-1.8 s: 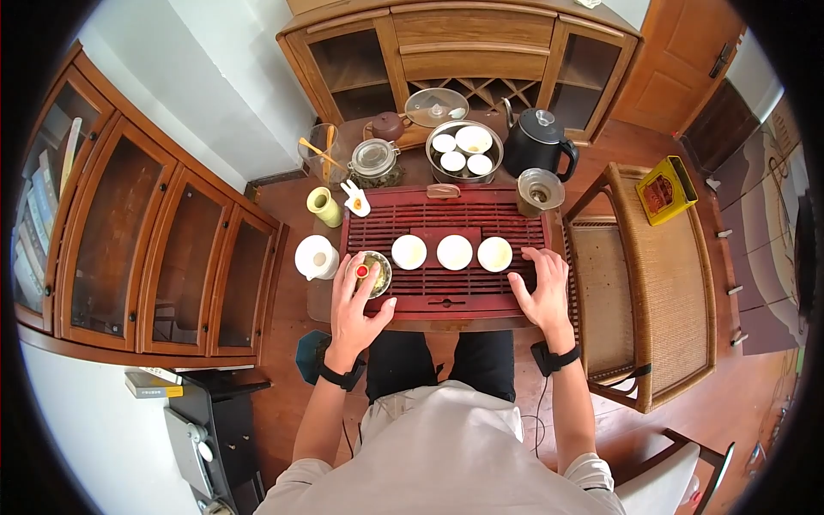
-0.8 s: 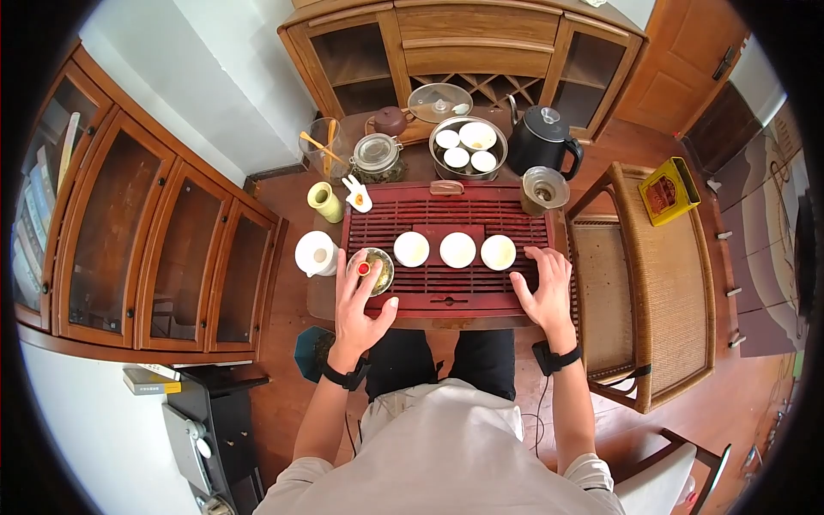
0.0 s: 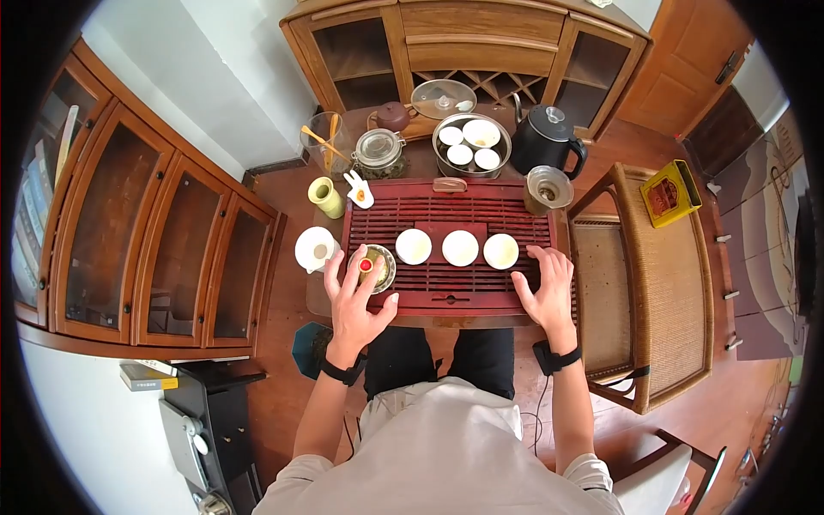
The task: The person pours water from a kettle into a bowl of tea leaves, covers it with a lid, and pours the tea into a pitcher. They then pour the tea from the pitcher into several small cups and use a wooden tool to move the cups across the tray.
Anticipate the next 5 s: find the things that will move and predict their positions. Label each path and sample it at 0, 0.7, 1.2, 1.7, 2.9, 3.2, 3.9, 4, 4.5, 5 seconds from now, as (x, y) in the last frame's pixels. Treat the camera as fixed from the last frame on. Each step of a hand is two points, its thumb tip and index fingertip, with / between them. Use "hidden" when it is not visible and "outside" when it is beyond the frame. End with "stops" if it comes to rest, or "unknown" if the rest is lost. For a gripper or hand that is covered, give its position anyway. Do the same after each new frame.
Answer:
glass gaiwan tea bowl with red-knobbed lid: (373, 268) (373, 268) (372, 268) (372, 268) (366, 268) (385, 245) (537, 168) (539, 163) (545, 163) (550, 167)
left hand: (389, 297)/(382, 262) (391, 297)/(382, 262) (389, 288)/(383, 260) (386, 287)/(384, 262) (383, 286)/(378, 261) (397, 269)/(396, 239) (528, 196)/(549, 162) (530, 192)/(550, 160) (535, 185)/(558, 161) (537, 189)/(560, 172)

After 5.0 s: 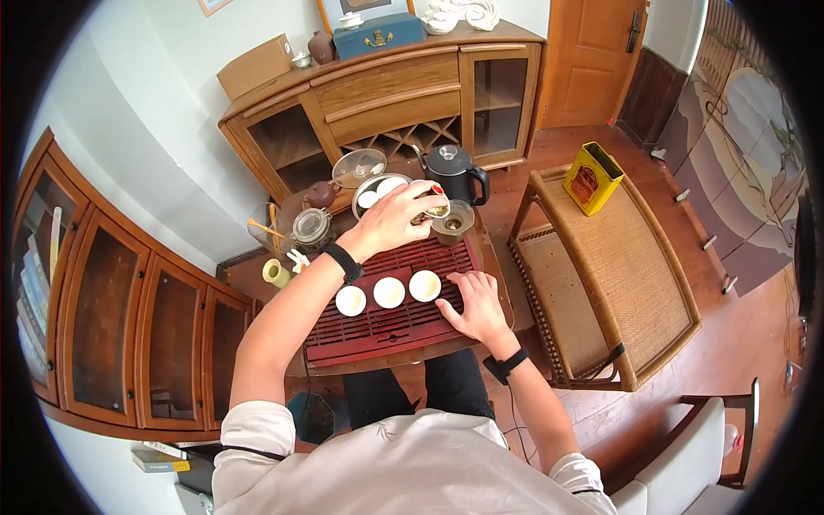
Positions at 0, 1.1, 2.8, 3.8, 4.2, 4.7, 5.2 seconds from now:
left hand: (428, 224)/(444, 202) (432, 224)/(448, 206) (433, 226)/(451, 210) (432, 227)/(449, 205) (437, 219)/(448, 191) stops

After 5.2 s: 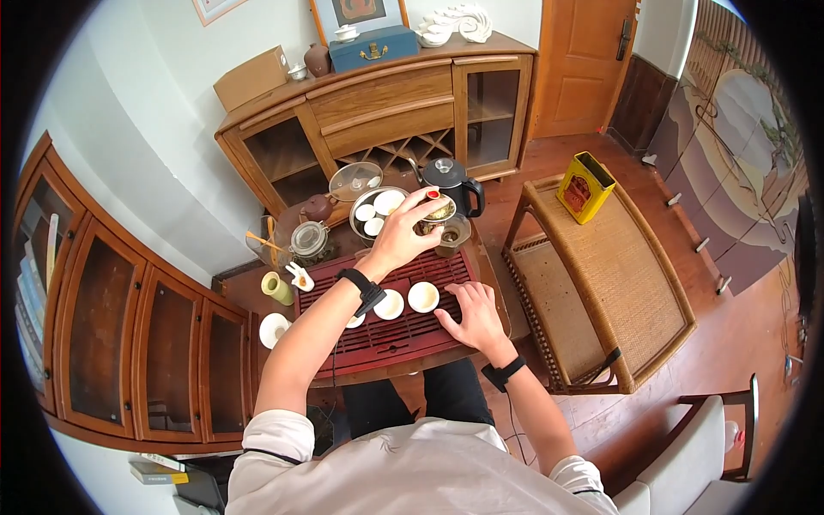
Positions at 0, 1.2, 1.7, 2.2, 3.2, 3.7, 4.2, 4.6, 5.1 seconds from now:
left hand: (438, 230)/(446, 200) (437, 228)/(442, 196) (434, 231)/(439, 199) (435, 231)/(442, 201) (430, 233)/(447, 214) (427, 236)/(445, 219) stops

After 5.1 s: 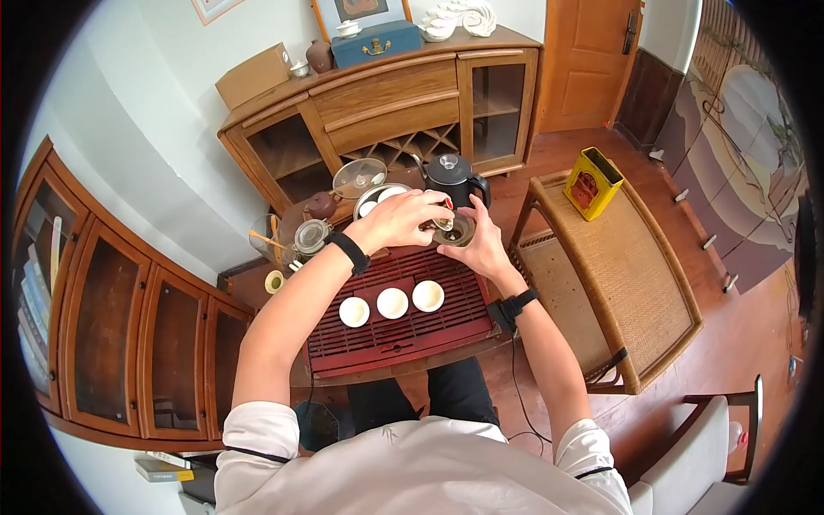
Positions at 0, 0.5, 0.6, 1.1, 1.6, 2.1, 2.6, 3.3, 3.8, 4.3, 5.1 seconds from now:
right hand: (440, 252)/(473, 196) (436, 248)/(471, 195) (436, 250)/(470, 196) (451, 284)/(486, 263) (443, 307)/(457, 300) stops

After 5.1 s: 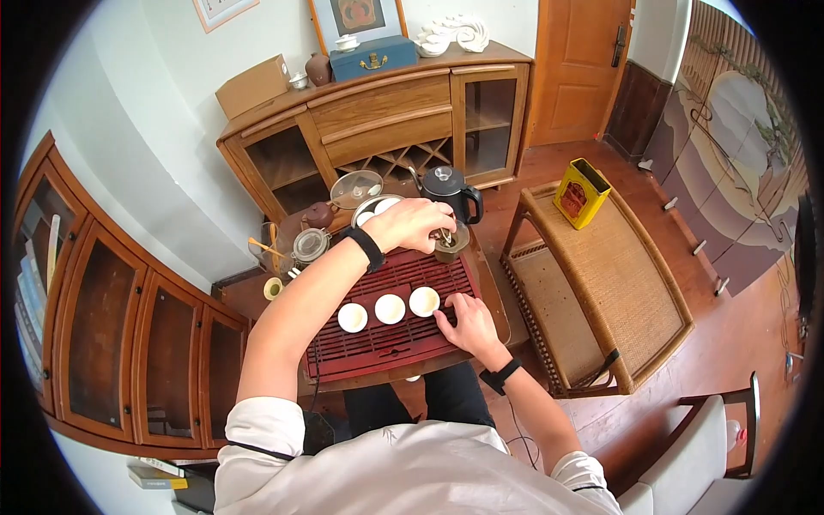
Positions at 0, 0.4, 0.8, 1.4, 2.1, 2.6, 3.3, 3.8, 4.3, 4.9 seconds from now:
left hand: (431, 242)/(449, 231) (431, 242)/(449, 231) (430, 243)/(450, 230) (435, 240)/(451, 219) (431, 240)/(445, 211) stops

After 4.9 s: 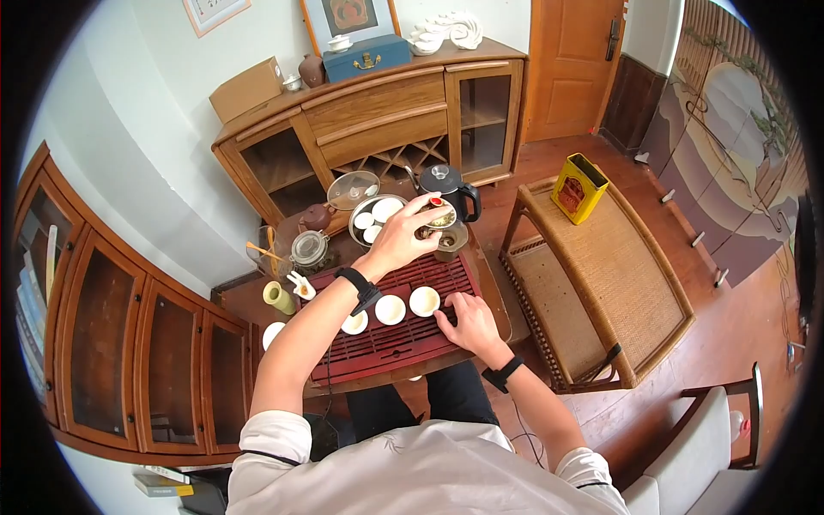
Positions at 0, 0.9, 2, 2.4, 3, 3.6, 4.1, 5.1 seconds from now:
left hand: (438, 237)/(450, 209) (438, 239)/(452, 211) (438, 236)/(448, 208) (438, 235)/(448, 209) (433, 237)/(447, 211) (427, 238)/(446, 220) (425, 239)/(448, 223) (424, 237)/(450, 229)

